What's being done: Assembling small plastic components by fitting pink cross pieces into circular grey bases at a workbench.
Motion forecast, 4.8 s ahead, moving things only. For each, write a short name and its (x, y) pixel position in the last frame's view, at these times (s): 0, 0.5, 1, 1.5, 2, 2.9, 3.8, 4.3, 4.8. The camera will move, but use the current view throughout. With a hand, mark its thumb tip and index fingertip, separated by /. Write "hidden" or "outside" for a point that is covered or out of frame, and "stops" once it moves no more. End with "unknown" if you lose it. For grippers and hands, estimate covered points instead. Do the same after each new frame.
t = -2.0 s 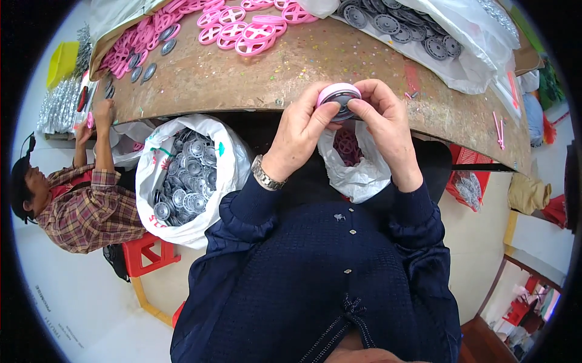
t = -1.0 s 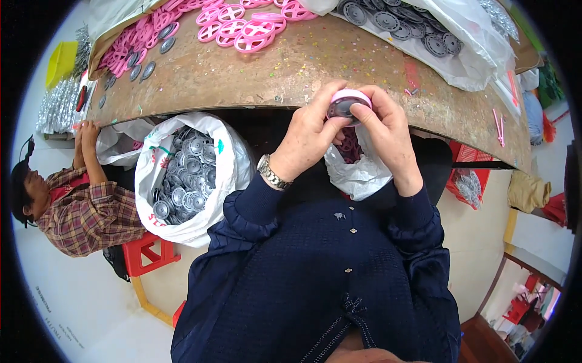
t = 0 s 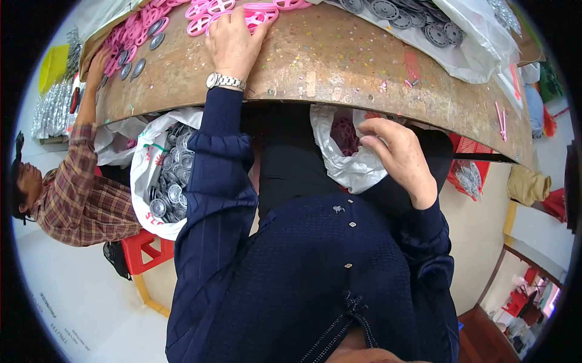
pink cross wheel: (256, 18) (319, 59) (318, 61) (320, 60) (342, 71) (365, 91) (367, 115) hidden hidden
grey round disc: (384, 9) (384, 9) (380, 9) (374, 31) (353, 73) (365, 105) (366, 124) hidden hidden
pink cross wheel: (244, 35) (244, 35) (244, 35) (244, 35) (244, 35) (244, 35) (244, 35) (249, 34) (296, 56)
left hand: (269, 24)/(238, 8) (327, 76)/(305, 31) (330, 82)/(298, 35) (335, 82)/(299, 33) (348, 92)/(331, 44) (351, 98)/(353, 93) (329, 87)/(312, 53) (264, 41)/(232, 21) (312, 70)/(275, 25)
right hand: (367, 140)/(366, 128) (396, 32)/(397, 26) (377, 16)/(385, 10) (389, 31)/(388, 34) (364, 74)/(367, 73) (368, 97)/(366, 91) (373, 128)/(375, 114) (379, 98)/(377, 86) (344, 14)/outside

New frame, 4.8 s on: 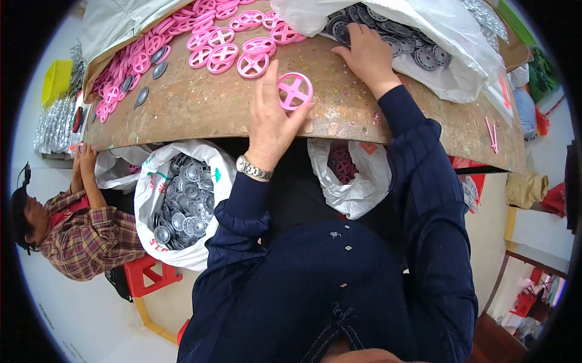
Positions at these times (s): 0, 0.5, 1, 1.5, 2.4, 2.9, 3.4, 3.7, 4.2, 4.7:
pink cross wheel: (294, 92) (307, 93) (334, 114) (341, 104) (345, 112) (354, 117) (347, 172) hidden hidden hidden
grey round disc: (344, 33) (352, 59) (340, 103) (342, 111) (345, 121) (352, 129) (347, 173) hidden hidden hidden
grey round disc: hidden (289, 59) (289, 59) (289, 59) (289, 59) (289, 59) (291, 55) (302, 61) (345, 105) (351, 121)
left hand: (309, 104)/(274, 61) (319, 109)/(290, 60) (337, 124)/(333, 73) (334, 113)/(339, 105) (340, 118)/(343, 112) (341, 132)/(347, 107) (292, 66)/(289, 58) (295, 64)/(293, 62) (316, 72)/(302, 55) (277, 49)/(256, 27)
right hand: (338, 44)/(350, 29) (357, 62)/(355, 57) (345, 104)/(340, 91) (350, 116)/(346, 102) (351, 125)/(350, 113) (357, 137)/(357, 124) (359, 178)/(363, 164) (363, 156)/(361, 139) (351, 105)/(350, 104) (356, 119)/(355, 117)

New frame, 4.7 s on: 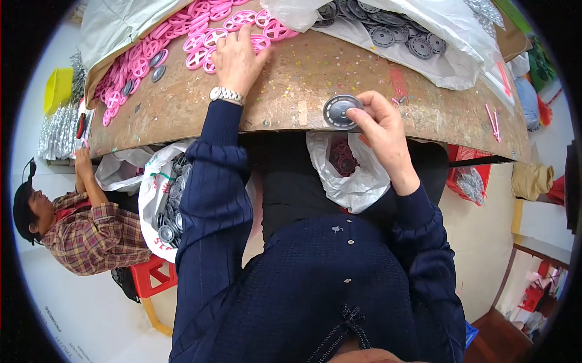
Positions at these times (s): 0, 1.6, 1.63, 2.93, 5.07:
grey round disc: (343, 112) (341, 121) (341, 121) (346, 137) hidden
pink cross wheel: (256, 42) (341, 107) (341, 107) (346, 124) hidden
pink cross wheel: (246, 63) (246, 63) (246, 63) (246, 63) (325, 98)
grey round disc: (382, 37) (382, 37) (382, 37) (382, 37) (346, 93)
left hand: (270, 47)/(248, 26) (334, 113)/(339, 108) (335, 114)/(339, 110) (335, 138)/(339, 106) (293, 80)/(333, 84)
right hand: (349, 110)/(349, 108) (346, 119)/(347, 107) (346, 120)/(347, 109) (349, 136)/(347, 130) (356, 89)/(358, 92)

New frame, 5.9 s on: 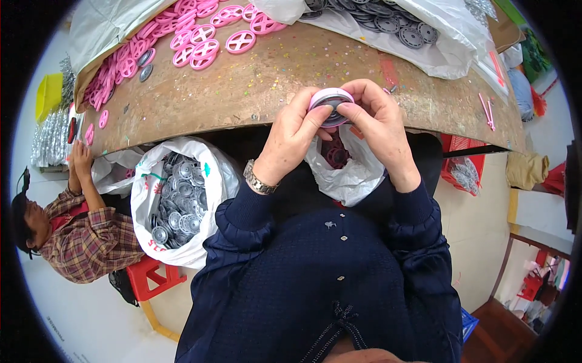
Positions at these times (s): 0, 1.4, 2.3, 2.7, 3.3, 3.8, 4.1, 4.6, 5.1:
pink cross wheel: (331, 97) (343, 127) hidden hidden hidden hidden hidden hidden hidden
grey round disc: (332, 110) (341, 137) hidden hidden hidden hidden hidden hidden hidden
pink cross wheel: (240, 42) (240, 42) (245, 41) (289, 65) (309, 78) (321, 84) (330, 94) (337, 90) (345, 112)
grey round disc: (387, 25) (387, 25) (387, 25) (385, 24) (380, 27) (346, 69) (336, 82) (338, 102) (345, 127)
left hand: (326, 107)/(332, 98) (304, 92)/(295, 69) (254, 46)/(237, 33) (301, 81)/(279, 42) (318, 96)/(299, 49) (327, 104)/(313, 49) (332, 106)/(317, 50) (329, 101)/(331, 84) (335, 115)/(335, 109)
right hand: (340, 105)/(339, 95) (348, 132)/(350, 125) (389, 24)/(402, 22) (381, 25)/(399, 28) (375, 24)/(393, 24) (355, 63)/(357, 68) (343, 77)/(350, 79) (346, 97)/(346, 79) (350, 119)/(348, 113)

